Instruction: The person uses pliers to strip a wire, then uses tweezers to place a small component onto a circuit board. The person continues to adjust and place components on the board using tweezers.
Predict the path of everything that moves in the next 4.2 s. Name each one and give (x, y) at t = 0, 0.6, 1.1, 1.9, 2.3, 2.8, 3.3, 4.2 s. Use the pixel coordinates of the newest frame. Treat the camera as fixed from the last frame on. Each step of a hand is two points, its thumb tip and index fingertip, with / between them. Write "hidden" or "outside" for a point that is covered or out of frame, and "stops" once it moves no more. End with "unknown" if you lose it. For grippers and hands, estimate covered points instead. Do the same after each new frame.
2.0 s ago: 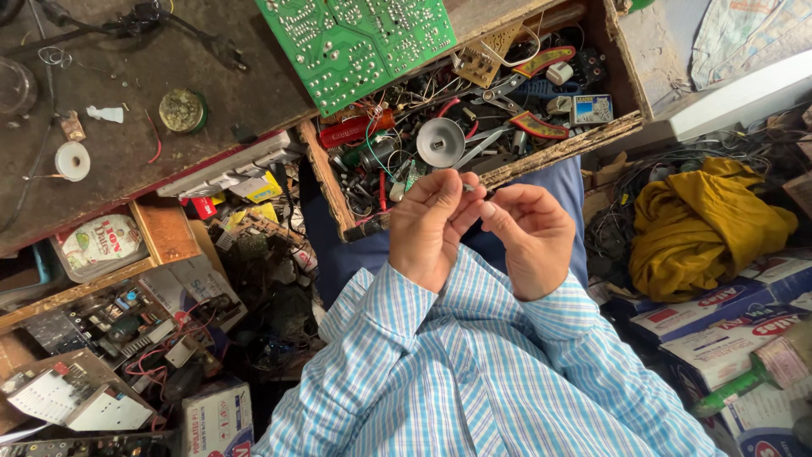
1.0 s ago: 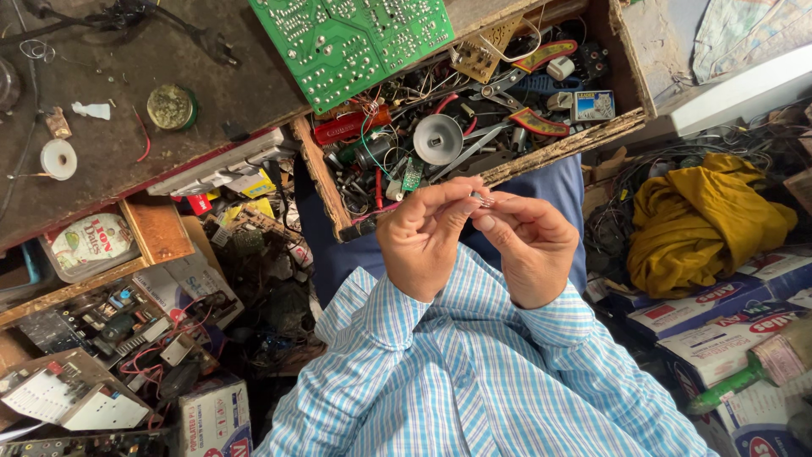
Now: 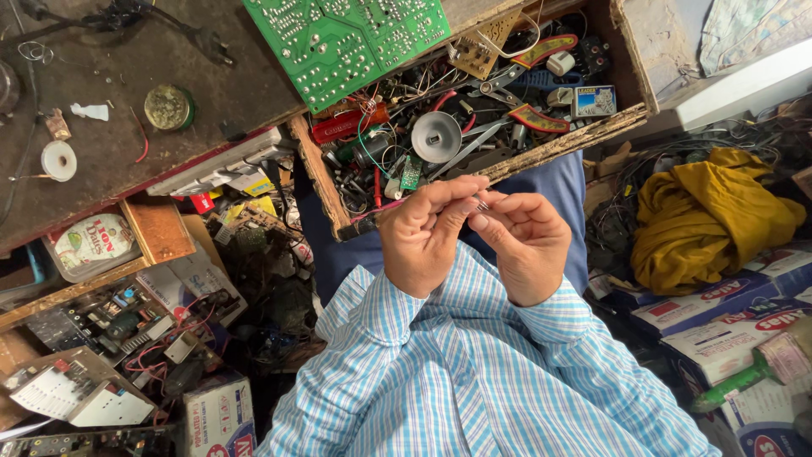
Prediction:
large green and orange circuit board: (349, 42) (349, 42) (349, 42) outside outside outside (235, 38) (181, 22)
small transistor with metal legs: (480, 204) (421, 191) (440, 226) outside (572, 59) (626, 66) (455, 221) (491, 217)
left hand: (469, 202)/(472, 185) (410, 192)/(413, 181) (433, 228)/(416, 143) (290, 59)/(277, 22) (326, 161)/(319, 132) (406, 144)/(386, 100) (446, 192)/(289, 91) (198, 144)/(184, 97)
right hand: (485, 220)/(497, 205) (476, 227)/(481, 213) (446, 236)/(430, 220) outside (581, 70)/(577, 58) (615, 79)/(628, 51) (459, 220)/(469, 196) (502, 225)/(498, 216)

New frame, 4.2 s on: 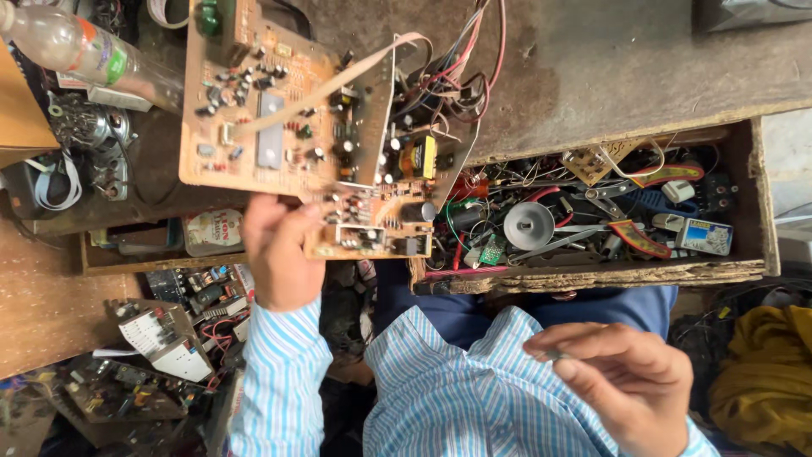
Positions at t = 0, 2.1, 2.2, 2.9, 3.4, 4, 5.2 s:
large green and orange circuit board: (327, 127) (469, 153) (469, 153) (469, 153) (469, 153) (454, 163) (365, 136)
small transistor with metal legs: (556, 355) (570, 281) (579, 279) (656, 264) (636, 263) (597, 240) (515, 218)
black power cord with plug: (280, 70) (280, 70) (280, 70) (249, 55) (262, 56) (280, 58) hidden
right hand: (565, 368)/(563, 358) (579, 292)/(580, 289) (590, 290)/(590, 285) (668, 283)/(670, 278) (654, 284)/(650, 271) (607, 259)/(612, 236) (529, 229)/(531, 205)

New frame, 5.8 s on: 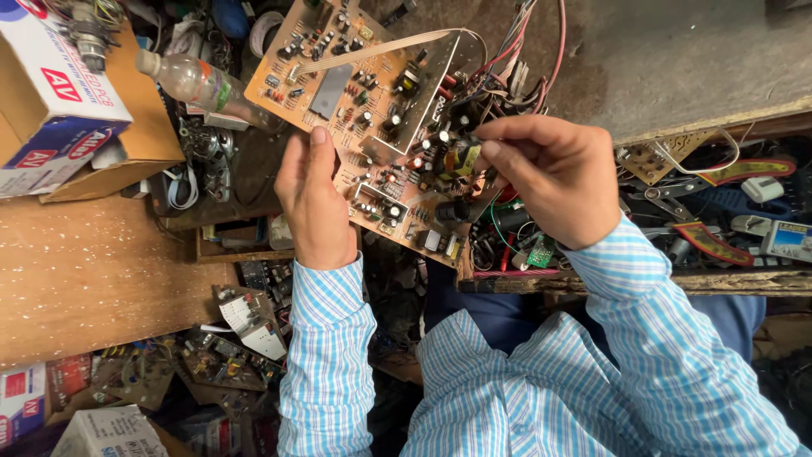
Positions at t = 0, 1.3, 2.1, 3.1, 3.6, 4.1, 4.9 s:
large green and orange circuit board: (387, 121) (394, 114) (392, 114) (394, 112) (465, 147) (538, 163) (538, 163)
small transistor with metal legs: (475, 140) (438, 120) (438, 121) (447, 122) (588, 195) (627, 275) (477, 268)
left hand: (314, 133)/(333, 121) (331, 126)/(348, 114) (330, 127)/(347, 113) (336, 131)/(351, 117) (404, 177)/(403, 160) (501, 251)/(472, 219) (467, 272)/(460, 227)
right hand: (489, 149)/(481, 132) (442, 122)/(465, 107) (441, 123)/(467, 110) (466, 129)/(490, 118) (614, 202)/(633, 177) (647, 287)/(677, 260) (497, 274)/(508, 237)

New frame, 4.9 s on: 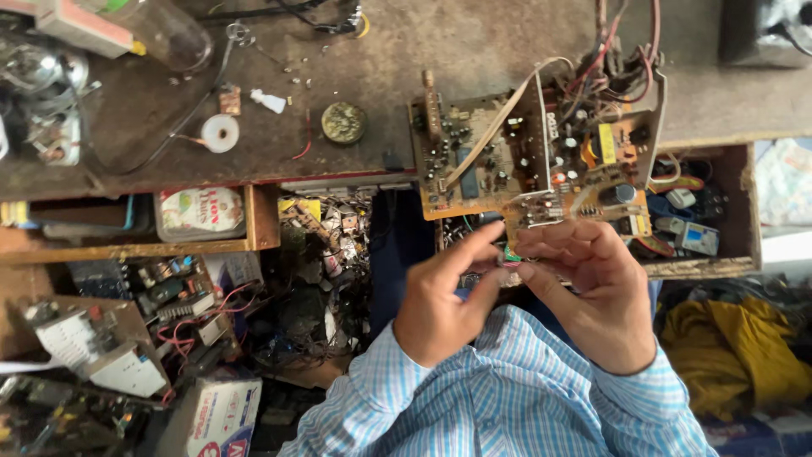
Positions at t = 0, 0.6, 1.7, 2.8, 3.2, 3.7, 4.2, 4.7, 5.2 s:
small transistor with metal legs: (511, 267) (531, 232) (553, 141) (549, 156) hidden hidden hidden hidden hidden
left hand: (501, 271)/(499, 225) (535, 236)/(532, 214) (541, 145)/(547, 123) (545, 157)/(540, 151) (509, 133)/(511, 121) (515, 152)/(514, 150) (513, 161)/(508, 160) (508, 159)/(508, 162) (507, 154)/(504, 156)
right hand: (528, 272)/(544, 237) (549, 263)/(558, 230) (535, 254)/(544, 229) (537, 256)/(542, 235) (536, 255)/(544, 237) (533, 255)/(544, 239) (528, 254)/(539, 240) stops

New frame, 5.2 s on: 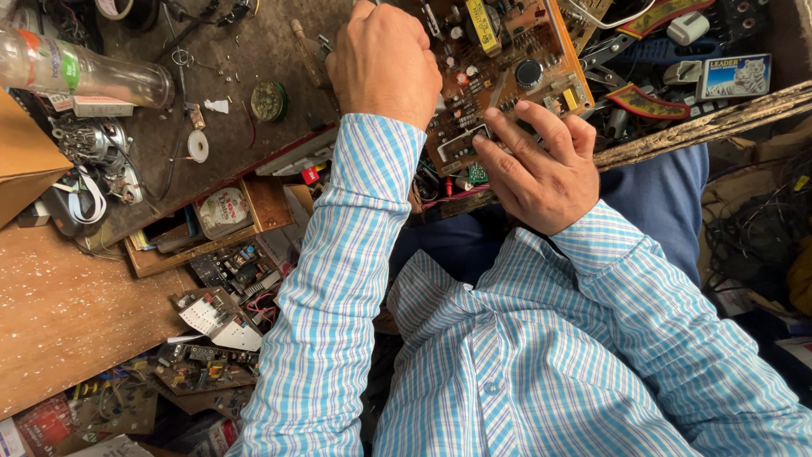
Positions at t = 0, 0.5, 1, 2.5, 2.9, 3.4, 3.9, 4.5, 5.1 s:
large green and orange circuit board: (457, 61) (457, 61) (457, 61) (457, 61) (457, 61) (457, 61) (452, 54) (362, 68) (335, 38)
left hand: (421, 47)/(417, 51) (419, 45)/(416, 44) (416, 44)/(413, 44) (416, 50)/(414, 48) (420, 47)/(406, 34) (361, 151)/(358, 151) (386, 136)/(411, 109) (269, 126)/(285, 85) (263, 94)/(271, 63)
right hand: (484, 157)/(478, 138) (483, 157)/(476, 136) (482, 157)/(476, 136) (485, 157)/(479, 136) (491, 160)/(483, 138) (630, 75)/(642, 40) (609, 72)/(574, 54) (488, 148)/(466, 141) outside

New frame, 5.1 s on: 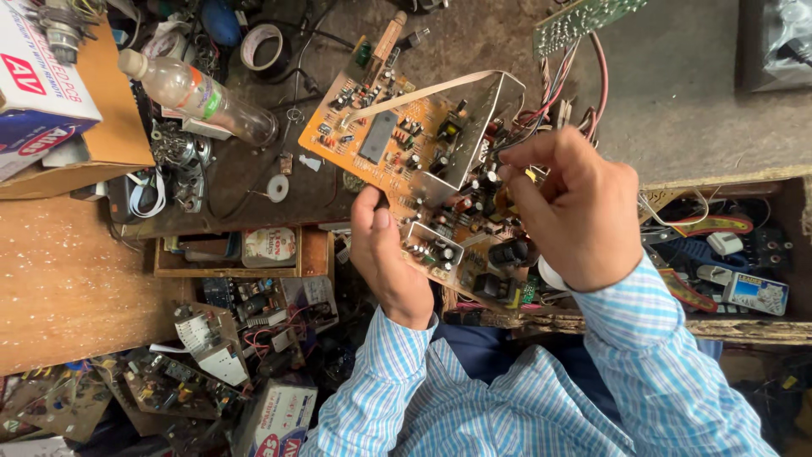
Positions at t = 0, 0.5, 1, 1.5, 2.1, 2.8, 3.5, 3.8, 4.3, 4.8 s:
large green and orange circuit board: (434, 171) (435, 166) (440, 161) (441, 162) (441, 163) (439, 167) (437, 168) (432, 174) (449, 208) (443, 225)
small green wired circuit board: (586, 20) (594, 15) (597, 13) (597, 13) (597, 13) (597, 13) (597, 13) (597, 13) (561, 39) (517, 49)
left hand: (378, 213)/(383, 180) (380, 197)/(388, 167) (384, 191)/(397, 162) (385, 190)/(399, 162) (388, 192)/(400, 164) (388, 197)/(401, 168) (386, 201)/(397, 173) (377, 207)/(385, 178) (412, 265)/(396, 221) (405, 325)/(425, 325)
right hand: (508, 172)/(523, 152) (498, 162)/(512, 146) (485, 167)/(501, 145) (491, 165)/(498, 145) (486, 158)/(502, 141) (480, 160)/(501, 137) (470, 163)/(494, 132) (481, 174)/(496, 142) (600, 268)/(534, 240) (585, 243)/(519, 231)

